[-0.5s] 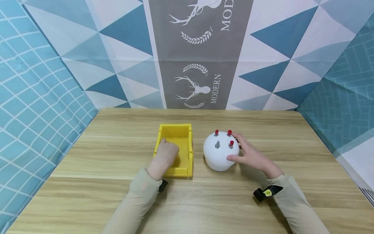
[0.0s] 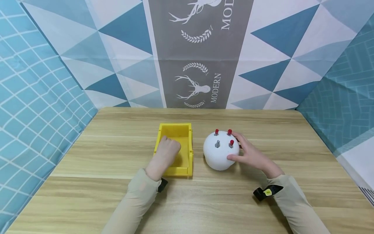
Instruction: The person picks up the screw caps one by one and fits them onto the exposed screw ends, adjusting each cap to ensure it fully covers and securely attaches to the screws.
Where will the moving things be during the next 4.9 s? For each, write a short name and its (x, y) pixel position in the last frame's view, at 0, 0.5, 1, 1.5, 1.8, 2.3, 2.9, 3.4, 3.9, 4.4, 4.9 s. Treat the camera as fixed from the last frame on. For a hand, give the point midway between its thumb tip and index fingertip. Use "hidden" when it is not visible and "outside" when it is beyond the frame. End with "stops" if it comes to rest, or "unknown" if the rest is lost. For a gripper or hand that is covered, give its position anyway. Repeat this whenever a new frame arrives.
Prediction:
small red screw cap: hidden hidden hidden hidden hidden (203, 140) (210, 139) (215, 139) (218, 139) (219, 140) hidden
left hand: (168, 152) (169, 150) (175, 146) (185, 142) (194, 142) (203, 141) (210, 140) (215, 140) (217, 139) stops

